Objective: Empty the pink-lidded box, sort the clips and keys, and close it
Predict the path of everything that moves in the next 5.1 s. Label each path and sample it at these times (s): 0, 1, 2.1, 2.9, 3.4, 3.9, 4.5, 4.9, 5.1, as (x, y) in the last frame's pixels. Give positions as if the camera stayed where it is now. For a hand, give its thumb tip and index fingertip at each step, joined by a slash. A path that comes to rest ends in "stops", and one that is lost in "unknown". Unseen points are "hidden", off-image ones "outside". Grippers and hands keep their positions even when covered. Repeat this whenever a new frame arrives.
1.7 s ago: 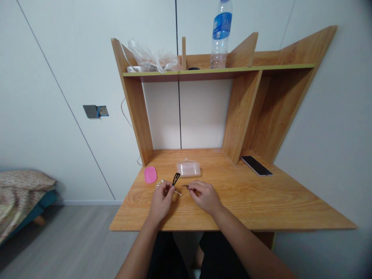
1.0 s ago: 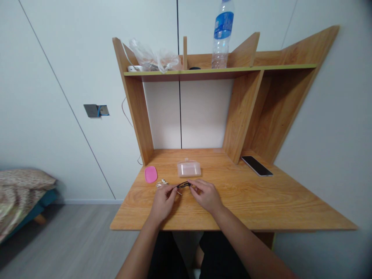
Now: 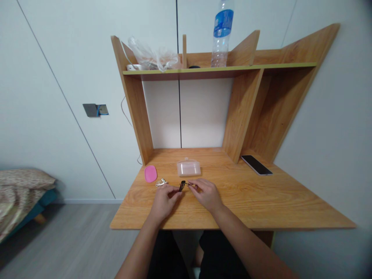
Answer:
left hand: (181, 193)/(182, 192) (181, 192)/(181, 184) (181, 191)/(181, 189) (182, 193)/(178, 190) (183, 195)/(182, 194) (183, 194)/(183, 194) (184, 195)/(187, 196) (185, 196)/(188, 196) (182, 193)/(185, 191)
right hand: (192, 186)/(188, 183) (188, 190)/(184, 188) (186, 192)/(187, 192) (186, 193)/(187, 192) (186, 195)/(187, 195) (185, 196)/(184, 192) (185, 197)/(183, 180) (185, 196)/(185, 184) (187, 189)/(185, 184)

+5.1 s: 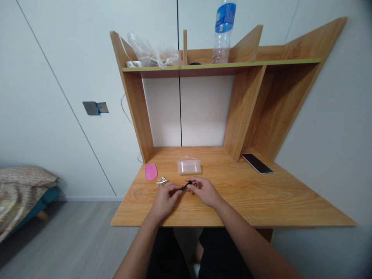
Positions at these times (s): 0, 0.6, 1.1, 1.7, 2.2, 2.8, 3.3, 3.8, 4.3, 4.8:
black snap hair clip: (186, 186) (185, 186) (185, 185) (184, 183) (184, 183) (185, 183) (183, 183) (194, 152) (190, 160) (191, 166)
black snap hair clip: (187, 185) (186, 186) (186, 184) (185, 182) (185, 182) (185, 182) (184, 183) (194, 152) (191, 160) (192, 166)
left hand: (182, 191)/(185, 189) (183, 191)/(185, 187) (181, 189)/(183, 185) (178, 187)/(180, 186) (179, 188)/(180, 185) (179, 188)/(181, 185) (179, 186)/(181, 185) stops
right hand: (187, 187)/(185, 182) (190, 184)/(187, 179) (188, 188)/(186, 182) (188, 186)/(187, 177) (189, 186)/(187, 179) (188, 186)/(187, 180) (190, 186)/(186, 182) (198, 154)/(198, 155) (196, 161)/(196, 162) (196, 168)/(196, 168)

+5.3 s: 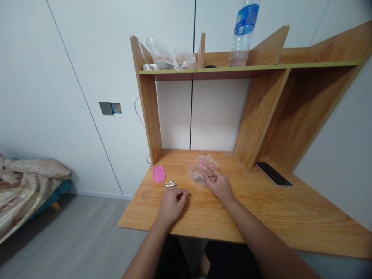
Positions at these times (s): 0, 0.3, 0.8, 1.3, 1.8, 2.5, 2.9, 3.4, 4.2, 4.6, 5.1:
straight gold hair clip: (189, 197) (189, 197) (189, 197) (189, 197) (186, 193) (189, 192) (190, 190) stops
straight gold hair clip: (171, 184) (171, 184) (171, 184) (173, 185) (175, 186) (176, 187) (182, 188) (189, 187) (192, 192) (190, 192) (187, 190)
left hand: (186, 192)/(189, 198) (186, 191)/(189, 197) (169, 191)/(175, 185) (174, 191)/(173, 180) (176, 192)/(176, 182) (180, 191)/(176, 180) (183, 192)/(179, 179) (190, 195)/(187, 183) (195, 201)/(191, 186) (192, 199)/(189, 184) (189, 198)/(186, 182)
right hand: (206, 175)/(206, 167) (205, 179)/(203, 178) (212, 179)/(208, 176) (211, 182)/(207, 180) (192, 203)/(186, 200) (195, 198)/(190, 198) (196, 190)/(192, 189) (196, 192)/(190, 188) (197, 194)/(195, 196) (197, 191)/(191, 184) (194, 190)/(194, 193)

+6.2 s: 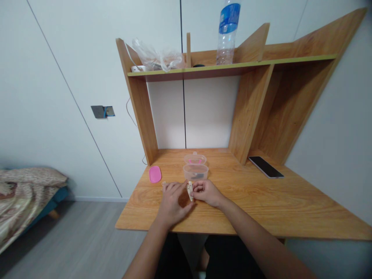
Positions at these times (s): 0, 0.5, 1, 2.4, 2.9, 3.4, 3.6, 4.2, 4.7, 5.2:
straight gold hair clip: (191, 188) (191, 188) (192, 183) (203, 171) (195, 176) (195, 176) hidden hidden hidden hidden
straight gold hair clip: (190, 194) (189, 193) (186, 188) (179, 182) (182, 184) (186, 185) (192, 175) (194, 176) (194, 176) hidden
left hand: (192, 202)/(190, 184) (194, 203)/(189, 185) (189, 196)/(183, 180) (178, 188)/(179, 184) (179, 188)/(181, 187) (179, 188)/(182, 183) (178, 188)/(179, 181) unknown
right hand: (189, 196)/(191, 192) (189, 196)/(191, 192) (191, 189)/(192, 188) (204, 173)/(203, 172) (201, 176)/(200, 171) (193, 186)/(189, 182) (197, 179)/(195, 175) (209, 170)/(206, 167) (210, 170)/(205, 169) (185, 203)/(180, 191)

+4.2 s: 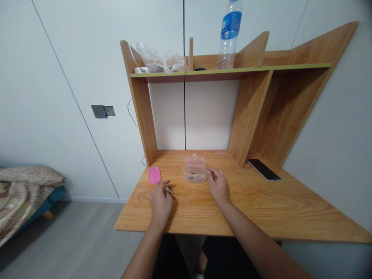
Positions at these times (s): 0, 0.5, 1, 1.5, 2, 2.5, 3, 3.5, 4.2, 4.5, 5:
gold bow hair clip: hidden (177, 192) (181, 192) (184, 193) (187, 192) (191, 188) (196, 182) (192, 181) (191, 184) stops
gold bow hair clip: (167, 188) (167, 188) (175, 189) (176, 189) (176, 186) (177, 187) (178, 190) (179, 185) (176, 184) (178, 185) (181, 184)
right hand: (209, 172)/(206, 168) (210, 172)/(205, 171) (185, 204)/(180, 192) (189, 193)/(189, 195) (191, 189)/(191, 192) (192, 189)/(191, 190) (194, 185)/(192, 184) (195, 185)/(188, 179) (193, 186)/(188, 181) (192, 185)/(190, 191) (191, 187)/(191, 193)

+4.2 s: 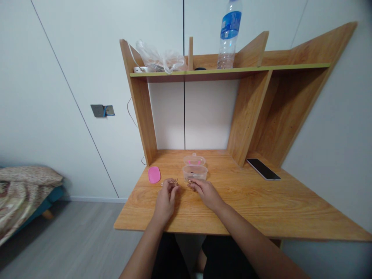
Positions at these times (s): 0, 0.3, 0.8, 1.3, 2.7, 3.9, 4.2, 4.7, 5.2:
gold bow hair clip: (191, 183) (189, 182) (189, 183) (188, 184) (189, 186) (187, 184) (190, 181) (191, 174) (191, 175)
gold bow hair clip: (176, 183) (178, 184) (180, 183) (184, 188) (184, 188) (183, 188) (181, 184) (178, 181) (178, 180)
left hand: (177, 186)/(177, 183) (178, 188)/(177, 178) (181, 190)/(182, 186) (183, 193)/(182, 179) (181, 189)/(184, 192) (183, 192)/(184, 201) (180, 189)/(181, 199) (178, 186)/(180, 192) (178, 186)/(180, 191)
right hand: (193, 185)/(187, 180) (192, 184)/(189, 190) (190, 186)/(190, 192) (190, 188)/(189, 193) (186, 195)/(190, 198) (189, 189)/(193, 191) (192, 185)/(194, 188) (195, 179)/(196, 184) (194, 180)/(196, 183)

